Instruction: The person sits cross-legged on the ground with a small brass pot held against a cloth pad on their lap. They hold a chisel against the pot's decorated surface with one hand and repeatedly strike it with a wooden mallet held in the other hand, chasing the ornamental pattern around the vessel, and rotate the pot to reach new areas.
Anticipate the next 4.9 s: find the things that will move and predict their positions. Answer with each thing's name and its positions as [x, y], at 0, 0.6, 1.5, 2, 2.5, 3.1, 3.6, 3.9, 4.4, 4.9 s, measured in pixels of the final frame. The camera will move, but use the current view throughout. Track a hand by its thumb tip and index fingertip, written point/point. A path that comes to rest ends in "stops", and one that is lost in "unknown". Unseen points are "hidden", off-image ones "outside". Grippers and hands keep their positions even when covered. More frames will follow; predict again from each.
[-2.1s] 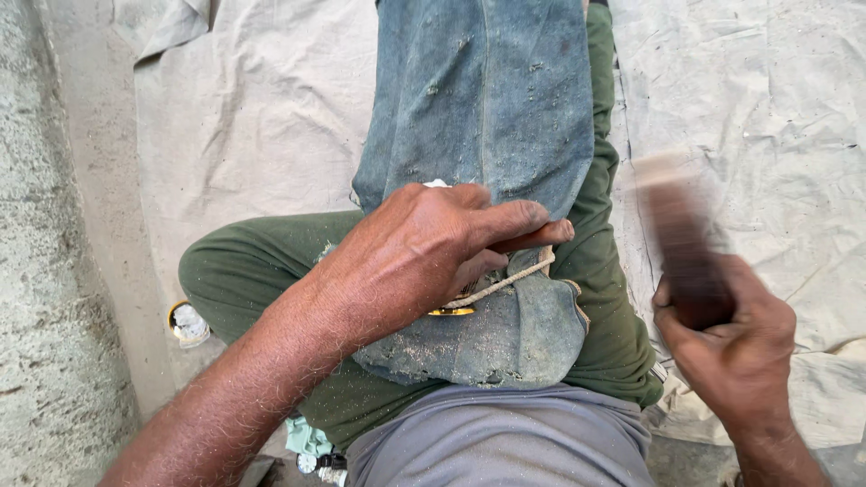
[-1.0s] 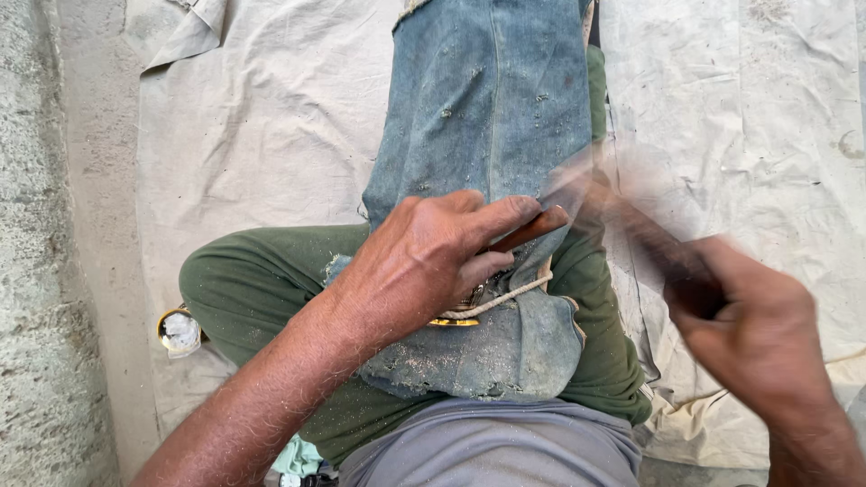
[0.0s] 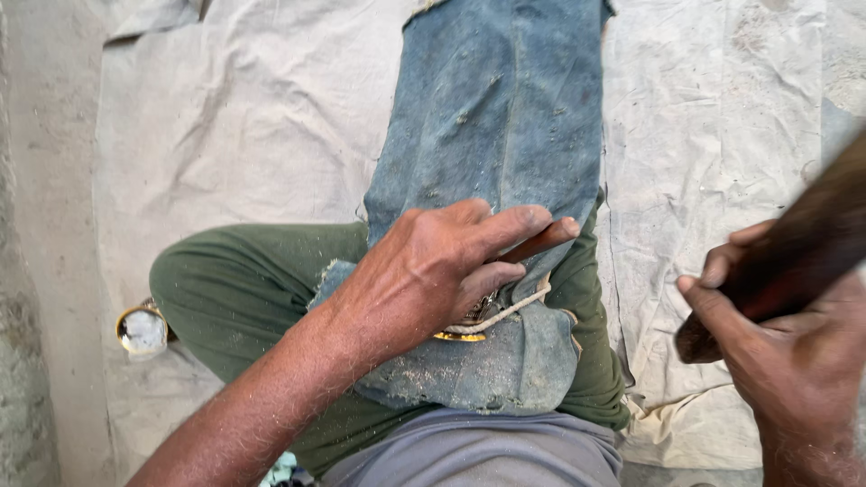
dark wooden mallet stick: [801, 250] [824, 279] [717, 258] [801, 238] [844, 258] [702, 277] [594, 274] [585, 260] [818, 335] [797, 323]
brown chisel: [528, 246] [527, 244] [529, 249] [532, 253] [526, 242] [533, 257] [442, 246] [465, 241] [503, 265] [527, 292]
small engraved brass pot: [478, 307] [478, 307] [478, 307] [478, 307] [478, 307] [478, 307] [475, 274] [475, 276] [469, 295] [476, 274]
left hand: [516, 278]/[543, 215] [517, 277]/[540, 211] [522, 279]/[544, 209] [526, 285]/[549, 210] [519, 283]/[543, 210] [529, 282]/[559, 219] [449, 278]/[441, 217] [467, 275]/[462, 212] [502, 298]/[523, 243] [511, 312]/[551, 266]
right hand: [682, 282]/[721, 250] [730, 285]/[776, 241] [750, 308]/[766, 284] [737, 284]/[749, 289] [728, 307]/[771, 272] [709, 323]/[719, 291] [534, 363]/[551, 309] [556, 331]/[552, 267] [663, 371]/[700, 343] [750, 373]/[781, 346]

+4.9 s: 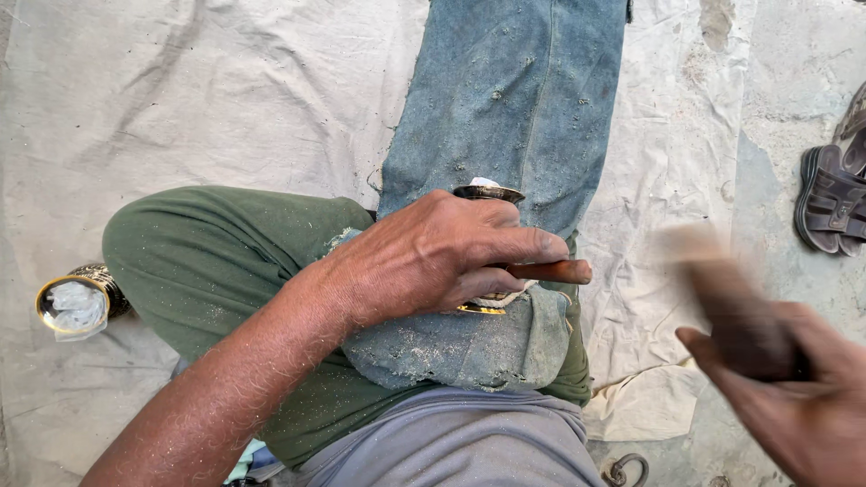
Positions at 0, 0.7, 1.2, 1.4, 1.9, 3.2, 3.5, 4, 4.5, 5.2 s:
dark wooden mallet stick: [733, 308] [628, 267] [689, 271] [678, 257] [628, 88] [584, 143] [575, 122] [584, 96] [604, 125] [801, 90]
brown chisel: [534, 271] [454, 219] [459, 206] [447, 197] [444, 190] [450, 194] [451, 192] [447, 193] [452, 195] [436, 198]
left hand: [517, 290]/[560, 246] [455, 253]/[465, 188] [472, 240]/[470, 179] [472, 226]/[447, 172] [471, 220]/[443, 173] [472, 216]/[452, 159] [471, 219]/[455, 164] [466, 216]/[449, 164] [469, 217]/[449, 168] [460, 214]/[430, 186]
right hand: [695, 351]/[720, 327] [569, 320]/[570, 293] [572, 316]/[592, 280] [544, 326]/[564, 289] [689, 146]/[689, 79] [675, 163]/[631, 87] [653, 151]/[635, 83] [673, 166]/[652, 95] [656, 148]/[634, 73] [680, 130]/[722, 105]

